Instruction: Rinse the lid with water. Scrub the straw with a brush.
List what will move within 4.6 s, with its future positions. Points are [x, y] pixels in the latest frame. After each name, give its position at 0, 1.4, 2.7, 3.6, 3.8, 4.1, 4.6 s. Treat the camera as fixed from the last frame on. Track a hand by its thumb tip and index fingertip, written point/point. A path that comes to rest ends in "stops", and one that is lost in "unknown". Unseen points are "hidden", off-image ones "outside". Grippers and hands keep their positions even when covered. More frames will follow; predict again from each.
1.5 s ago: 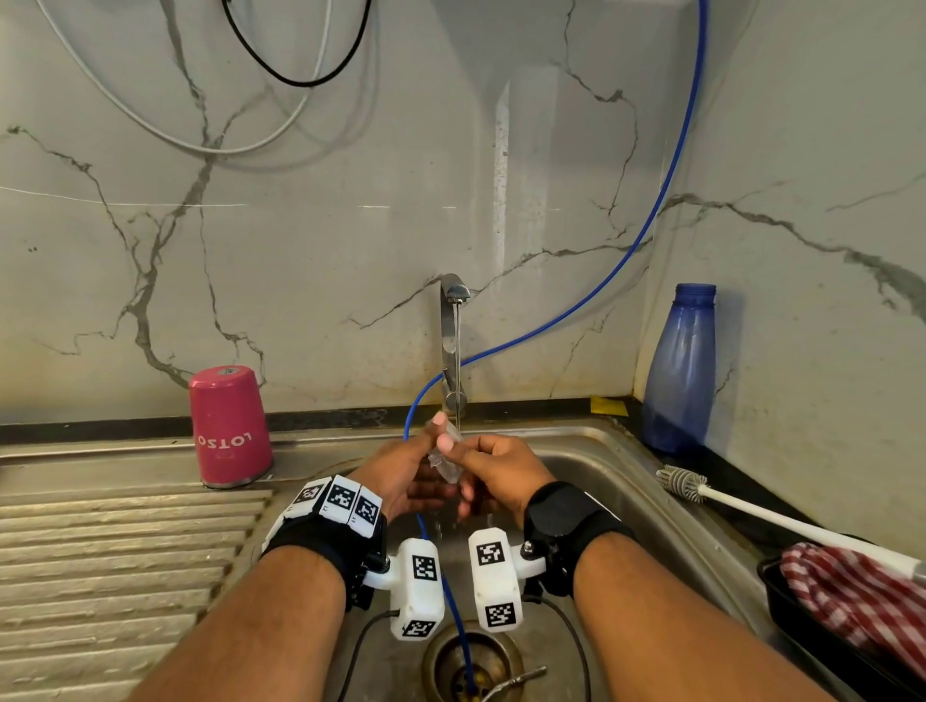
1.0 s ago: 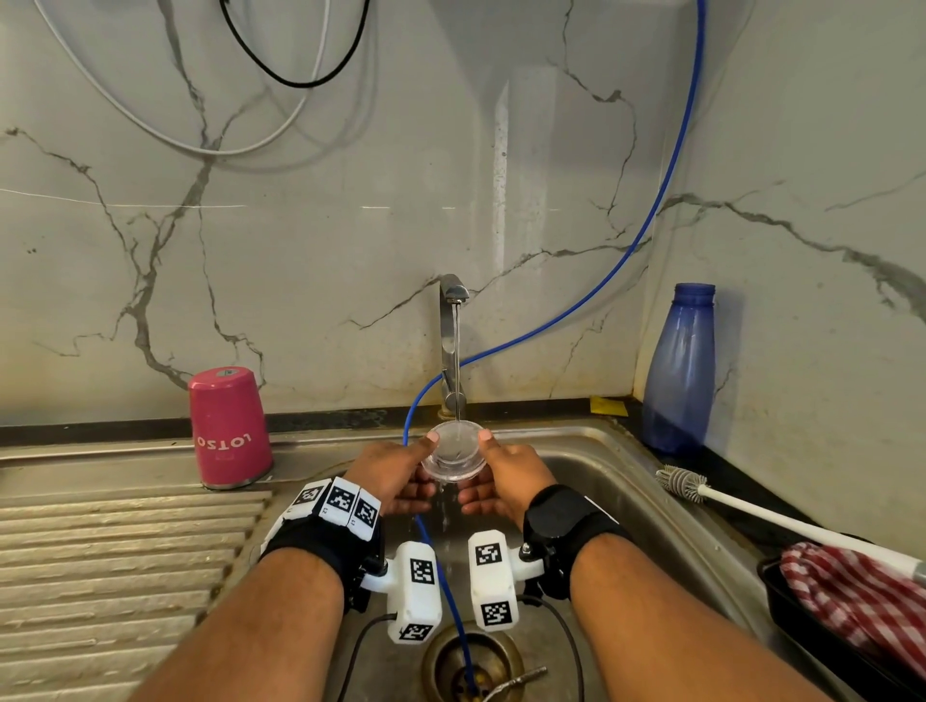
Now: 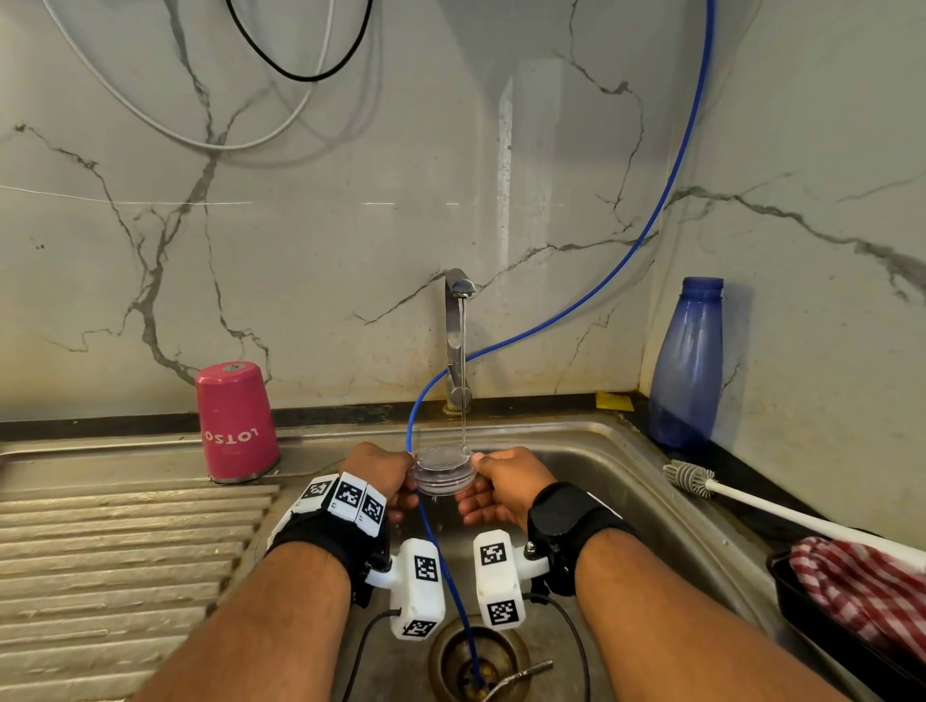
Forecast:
clear plastic lid: [441, 470] [413, 472] [135, 512] stops
bent metal straw: [517, 676] [517, 676] [517, 676] outside outside [454, 481] [456, 415]
left hand: [410, 459]/[414, 481] [439, 518]/[431, 426] [396, 423]/[377, 419] [373, 484]/[378, 503] [374, 484]/[379, 504] [418, 487]/[412, 511] [434, 481]/[449, 500]
right hand: [474, 454]/[461, 476] [424, 460]/[430, 475] [421, 492]/[422, 501] [504, 665]/[501, 692] [489, 653]/[486, 656] [460, 476]/[460, 467] [460, 403]/[462, 394]

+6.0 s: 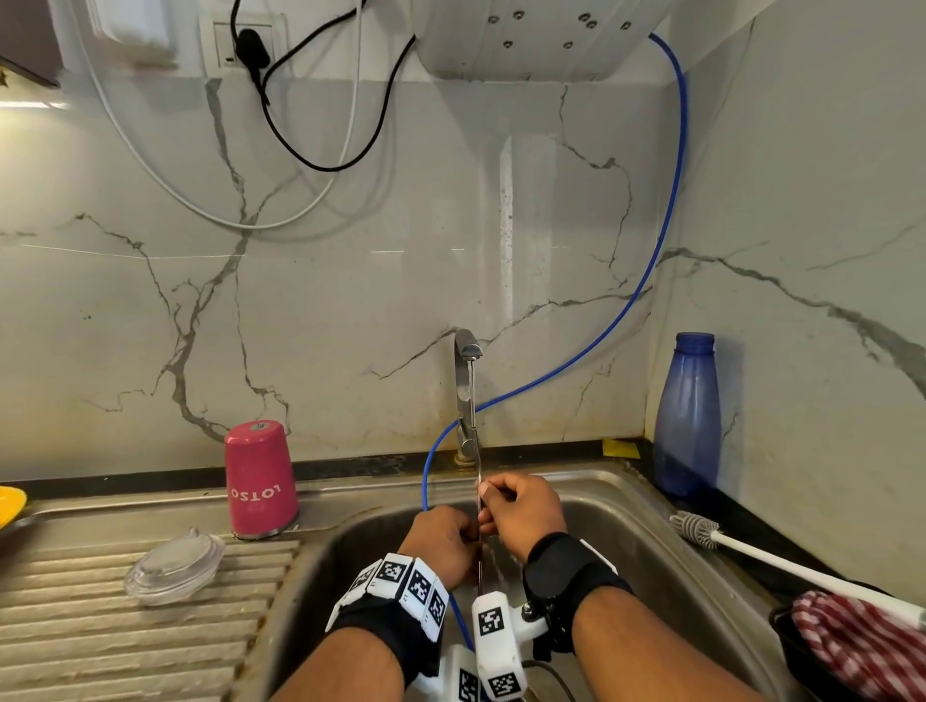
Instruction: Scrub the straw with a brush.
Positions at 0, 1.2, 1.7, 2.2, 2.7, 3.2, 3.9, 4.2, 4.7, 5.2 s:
bent metal straw: [479, 478] [489, 444] [490, 472] [510, 460] [472, 415] [397, 421] [432, 446] [428, 448] [439, 466] [449, 449]
white and grey bottle brush: [832, 583] [832, 583] [832, 583] [816, 571] [723, 410] [534, 475] [546, 499] [553, 496] [595, 484] [596, 479]
left hand: [475, 539]/[479, 550] [469, 491]/[473, 502] [475, 500]/[481, 518] [476, 489]/[493, 514] [446, 469]/[474, 468] [386, 504]/[408, 500] [400, 514]/[426, 517] [409, 519]/[434, 521] [409, 518]/[433, 533] [411, 506]/[431, 528]
right hand: [486, 486]/[478, 488] [496, 464]/[494, 466] [739, 546]/[748, 528] [764, 573]/[764, 531] [653, 406]/[624, 406] [439, 480]/[422, 456] [463, 494]/[461, 480] [464, 501]/[461, 484] [504, 466]/[502, 457] [502, 466]/[499, 450]

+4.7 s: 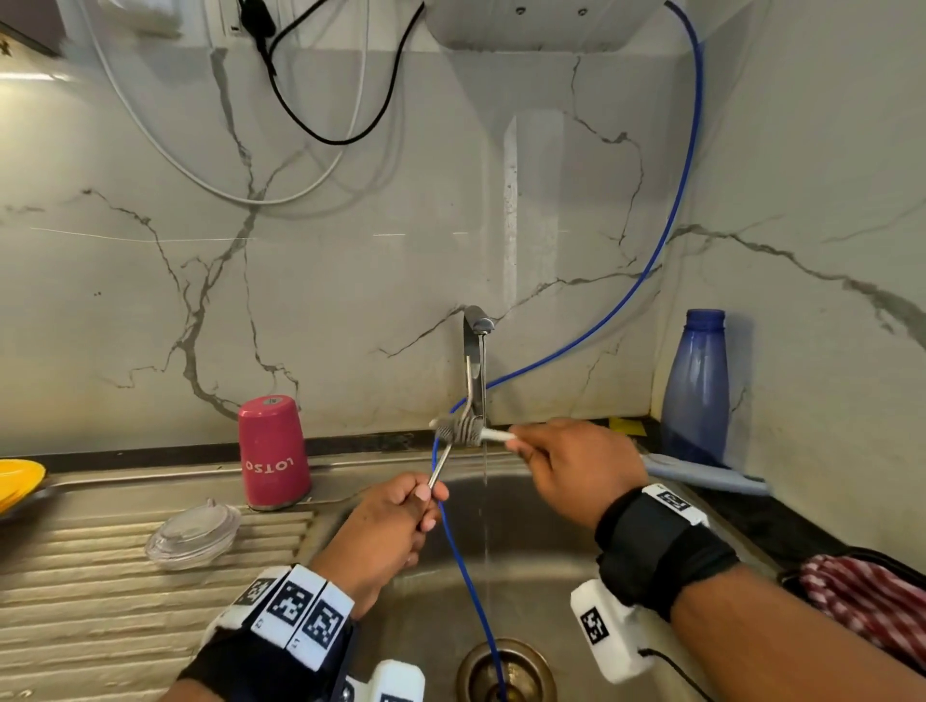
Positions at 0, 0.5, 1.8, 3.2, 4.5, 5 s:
bent metal straw: [454, 434] [464, 417] [523, 441] [520, 434] [526, 427] [529, 429]
white and grey bottle brush: [605, 456] [607, 450] [746, 428] [705, 432] [714, 433] [725, 436]
left hand: [422, 487]/[446, 501] [425, 476]/[444, 496] [489, 463]/[504, 489] [487, 467]/[503, 489] [487, 465]/[504, 472] [486, 463]/[504, 474]
right hand: [516, 437]/[513, 430] [515, 436]/[511, 422] [588, 408]/[583, 410] [594, 405]/[587, 400] [606, 397]/[596, 391] [621, 393]/[610, 389]

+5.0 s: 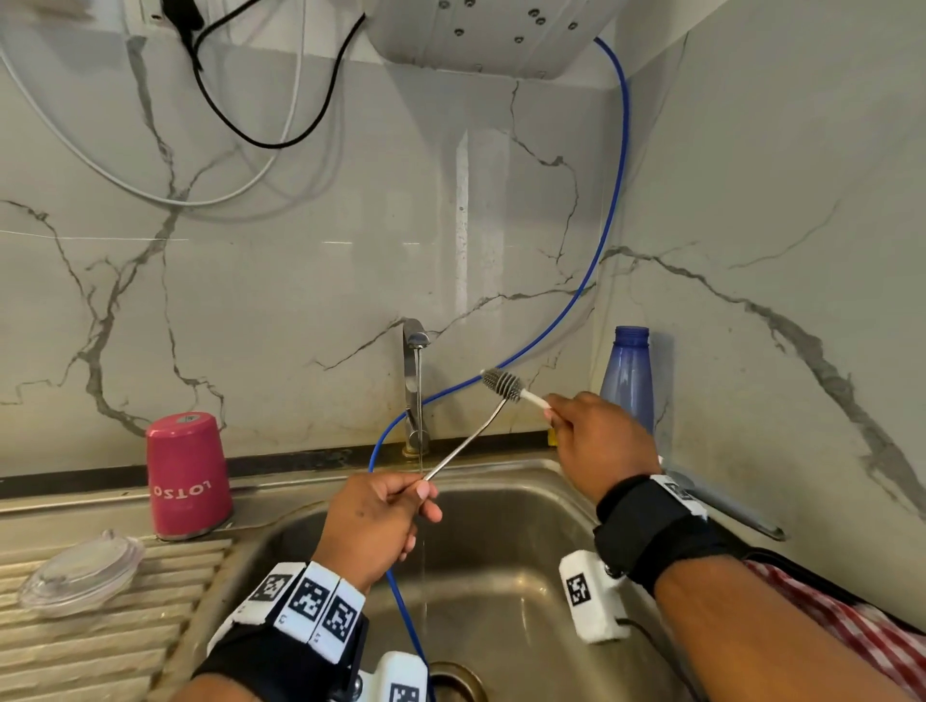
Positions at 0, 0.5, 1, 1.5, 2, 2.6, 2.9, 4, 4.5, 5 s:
bent metal straw: [463, 444] [427, 420] [446, 433] [444, 427] [429, 421] [447, 423] [421, 419] [447, 405] [433, 402] [424, 405]
white and grey bottle brush: [631, 453] [534, 486] [539, 428] [555, 423] [568, 419] [534, 437] [581, 422] [551, 430] [543, 433] [530, 441]
left hand: [419, 481]/[436, 492] [381, 466]/[400, 476] [402, 475]/[420, 478] [401, 480]/[421, 482] [387, 478]/[405, 479] [396, 476]/[415, 484] [378, 468]/[398, 482] [410, 448]/[426, 489] [397, 446]/[415, 488] [394, 449]/[426, 474]
right hand: [552, 408]/[543, 404] [455, 459]/[441, 441] [496, 452]/[465, 431] [507, 445]/[476, 427] [515, 434]/[488, 417] [476, 450]/[454, 440] [514, 427]/[493, 409] [493, 428]/[479, 407] [492, 433]/[473, 416] [483, 453]/[461, 435]

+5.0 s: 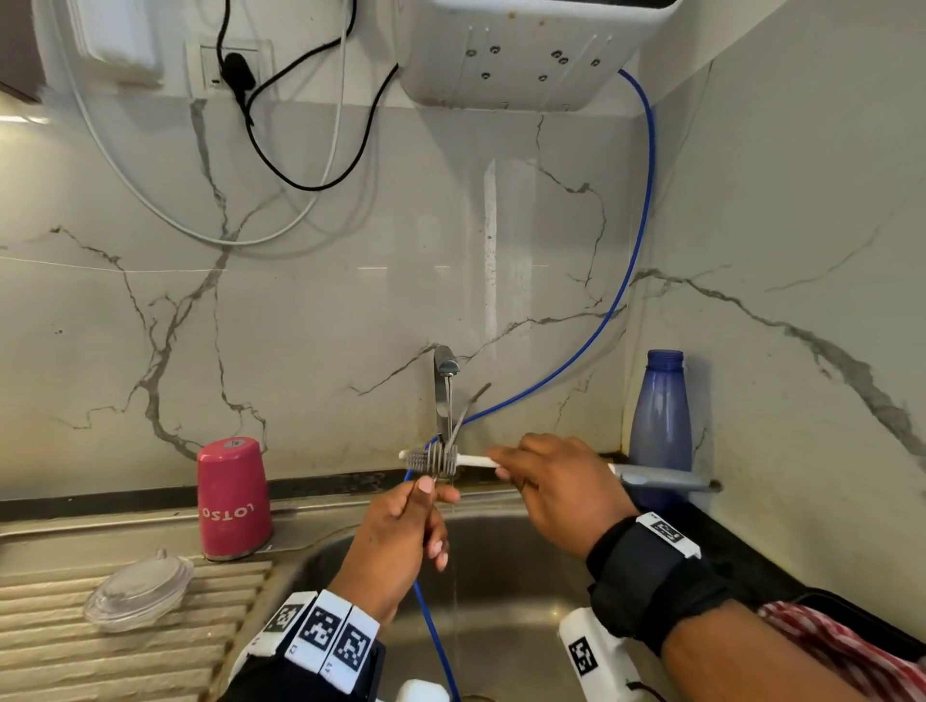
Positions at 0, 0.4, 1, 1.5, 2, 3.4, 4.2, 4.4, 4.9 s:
bent metal straw: [454, 433] [456, 426] [468, 411] [482, 424] [471, 422] [446, 434] [444, 422] [466, 430] [462, 437]
white and grey bottle brush: [561, 469] [552, 472] [564, 448] [559, 448] [563, 450] [604, 442] [638, 459] [563, 451] [577, 454]
left hand: [426, 476]/[457, 502] [438, 486]/[460, 501] [436, 467]/[467, 473] [435, 470]/[459, 487] [424, 465]/[452, 496] [414, 468]/[430, 491] [403, 465]/[426, 485] [423, 472]/[440, 499] [420, 472]/[439, 500]
right hand: [513, 481]/[491, 462] [505, 487]/[479, 461] [527, 471]/[499, 446] [525, 470]/[494, 444] [528, 468]/[501, 437] [553, 438]/[534, 419] [582, 434]/[567, 420] [521, 458]/[497, 434] [526, 448]/[509, 427]

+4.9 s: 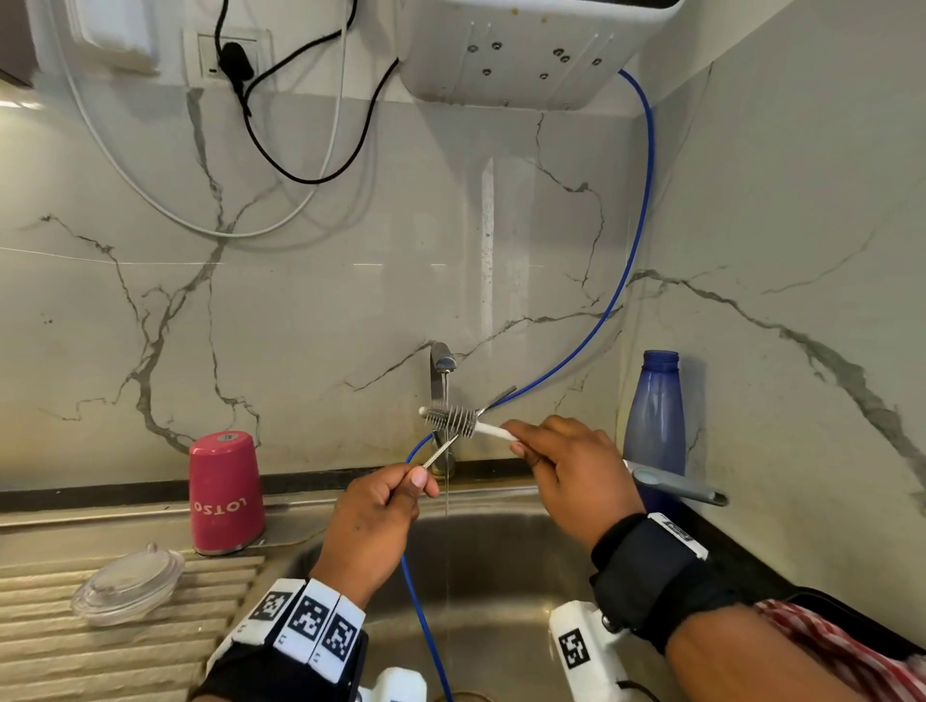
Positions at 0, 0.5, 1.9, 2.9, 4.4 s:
bent metal straw: [459, 434] [456, 423] [465, 414] [448, 419] [452, 421]
white and grey bottle brush: [573, 453] [586, 447] [565, 456] [644, 451] [556, 474]
right hand: [522, 446]/[505, 424] [543, 435]/[523, 411] [521, 462]/[497, 434] [584, 435]/[569, 411] [500, 467]/[479, 442]

